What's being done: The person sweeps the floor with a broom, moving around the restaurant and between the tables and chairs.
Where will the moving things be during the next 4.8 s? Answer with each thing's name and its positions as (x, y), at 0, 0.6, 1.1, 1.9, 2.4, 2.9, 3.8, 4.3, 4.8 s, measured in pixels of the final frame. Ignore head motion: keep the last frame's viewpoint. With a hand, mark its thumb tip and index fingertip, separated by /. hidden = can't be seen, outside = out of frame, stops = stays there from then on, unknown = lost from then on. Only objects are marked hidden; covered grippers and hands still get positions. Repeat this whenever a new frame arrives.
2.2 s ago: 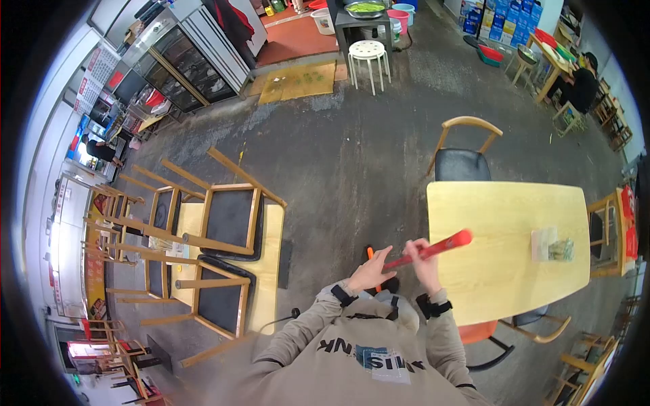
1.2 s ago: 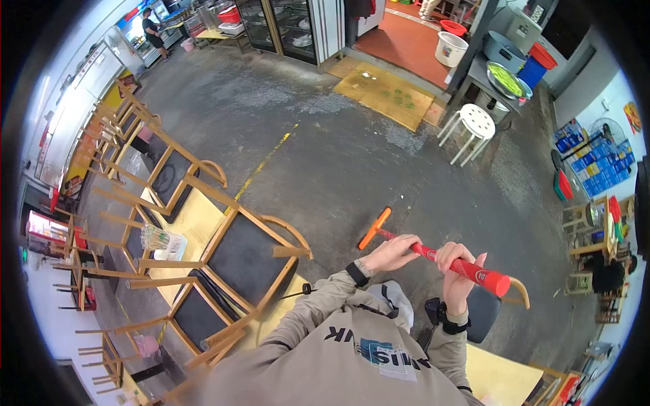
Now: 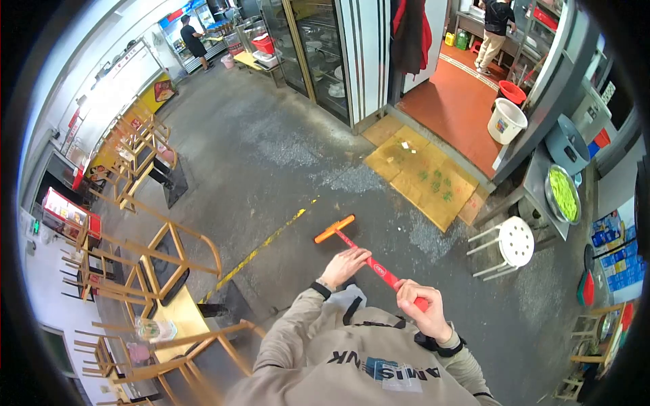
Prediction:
red-handled broom with orange head: (370, 261) (336, 140) (339, 140) (318, 118) (360, 194) (358, 158) (354, 170) (324, 136) (358, 173)
left hand: (365, 264)/(369, 255) (342, 163)/(341, 154) (353, 157)/(355, 165) (325, 134)/(324, 130) (385, 234)/(377, 236) (362, 184)/(362, 178) (365, 194)/(360, 199) (326, 151)/(319, 152) (363, 190)/(355, 188)
right hand: (401, 305)/(408, 313) (363, 155)/(362, 151) (368, 158)/(372, 163) (322, 135)/(319, 143) (378, 257)/(380, 267) (360, 200)/(359, 211) (363, 213)/(370, 213) (323, 150)/(315, 156) (370, 205)/(365, 213)

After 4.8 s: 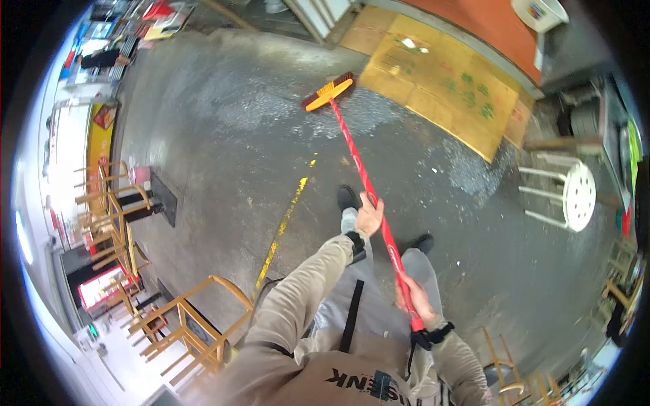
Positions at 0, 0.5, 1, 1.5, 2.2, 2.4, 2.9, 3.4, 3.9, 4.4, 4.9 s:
red-handled broom with orange head: (366, 181) (453, 271) (330, 190) (294, 201) (484, 304) (490, 279) (442, 250) (419, 321) (426, 312) (456, 287) (400, 358)
left hand: (381, 201)/(366, 194) (467, 335)/(461, 334) (352, 212)/(346, 212) (309, 211)/(299, 204) (488, 351)/(478, 333) (494, 319)/(482, 301) (434, 304)/(428, 299) (408, 404)/(408, 401) (416, 402)/(411, 403) (432, 364)/(428, 362) outside
right hand: (404, 274)/(397, 287) (464, 395)/(469, 389) (366, 286)/(374, 279) (329, 270)/(329, 280) (479, 398)/(479, 398) (486, 367)/(481, 367) (443, 315)/(436, 315) (412, 331)/(413, 332) (419, 340)/(422, 336) (449, 284)/(451, 275) (389, 387)/(390, 386)

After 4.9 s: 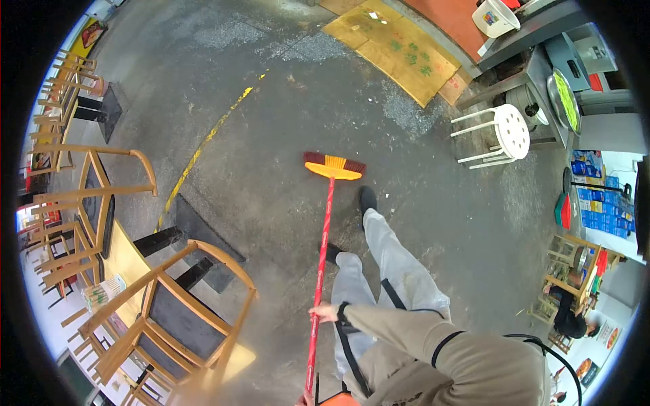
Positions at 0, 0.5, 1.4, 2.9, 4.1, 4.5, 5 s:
red-handled broom with orange head: (323, 254) (402, 169) (353, 237) (349, 216) (409, 251) (368, 117) (313, 93)
left hand: (310, 396)/(307, 390) (371, 279)/(365, 289) (354, 391)/(346, 395) (333, 312)/(331, 313) (429, 324)/(421, 321) (388, 171)/(384, 170) (340, 132)/(339, 124)
right hand: (306, 312)/(308, 312) (385, 192)/(388, 191) (342, 301)/(342, 304) (327, 263)/(330, 261) (444, 356)/(443, 359) (407, 216)/(408, 223) (351, 170)/(349, 183)

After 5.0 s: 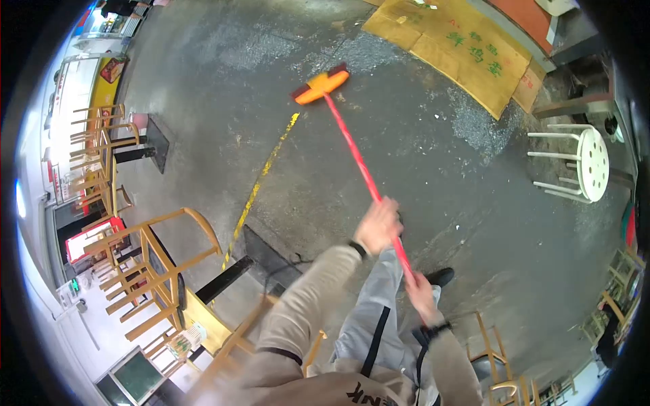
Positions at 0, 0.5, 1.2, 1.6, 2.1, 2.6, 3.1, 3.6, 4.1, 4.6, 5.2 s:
red-handled broom with orange head: (364, 171) (430, 243) (326, 145) (415, 258) (322, 166) (377, 217) (464, 307) (332, 230) (309, 261) (461, 328) (498, 332)
left hand: (398, 231)/(397, 219) (460, 363)/(456, 353) (348, 180)/(346, 169) (459, 358)/(453, 352) (369, 208)/(362, 207) (418, 255)/(414, 243) (494, 367)/(485, 362) (386, 266)/(383, 265) (350, 288)/(344, 275) (492, 380)/(488, 373) (498, 388)/(493, 386)
right hand: (409, 274)/(408, 281) (458, 389)/(457, 394) (357, 217)/(354, 228) (465, 384)/(466, 394) (389, 241)/(395, 248) (435, 287)/(436, 289) (496, 391)/(499, 395) (416, 304)/(423, 303) (373, 309)/(381, 311) (499, 399)/(499, 400) outside

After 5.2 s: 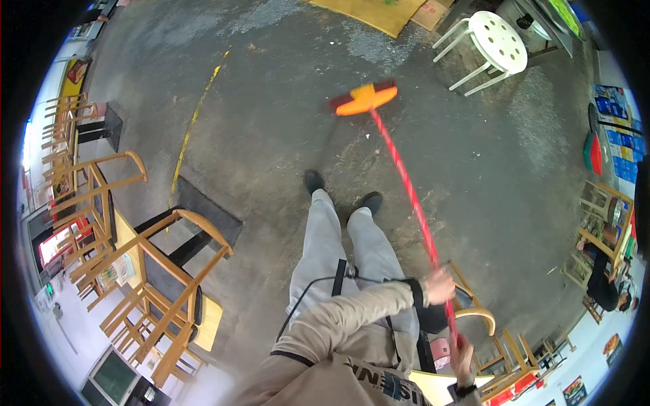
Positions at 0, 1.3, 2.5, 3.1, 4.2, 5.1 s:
red-handled broom with orange head: (414, 201) (284, 283) (315, 248) (277, 292) (326, 276) (283, 271)
left hand: (450, 295)/(440, 292) (255, 376)/(255, 376) (270, 330)/(270, 328) (241, 375)/(239, 373) (270, 328)/(265, 327) (261, 326)/(266, 327)
right hand: (452, 336)/(453, 340) (274, 301)/(278, 304) (310, 248)/(318, 245) (261, 315)/(265, 313) (314, 273)/(325, 267) (273, 287)/(282, 276)

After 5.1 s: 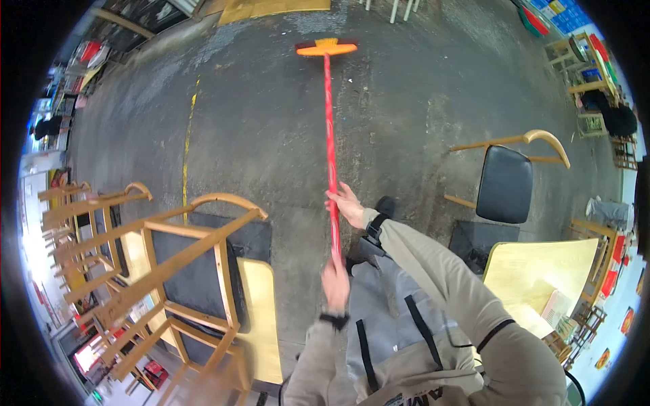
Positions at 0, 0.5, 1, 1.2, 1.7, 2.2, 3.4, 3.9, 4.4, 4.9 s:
red-handled broom with orange head: (331, 152) (404, 147) (353, 121) (335, 113) (327, 94) (453, 254) (289, 160) (426, 239) (343, 234) (360, 297)
left hand: (334, 252)/(342, 265) (442, 202)/(435, 193) unknown
right hand: (328, 193)/(334, 184) (447, 247)/(443, 258) unknown

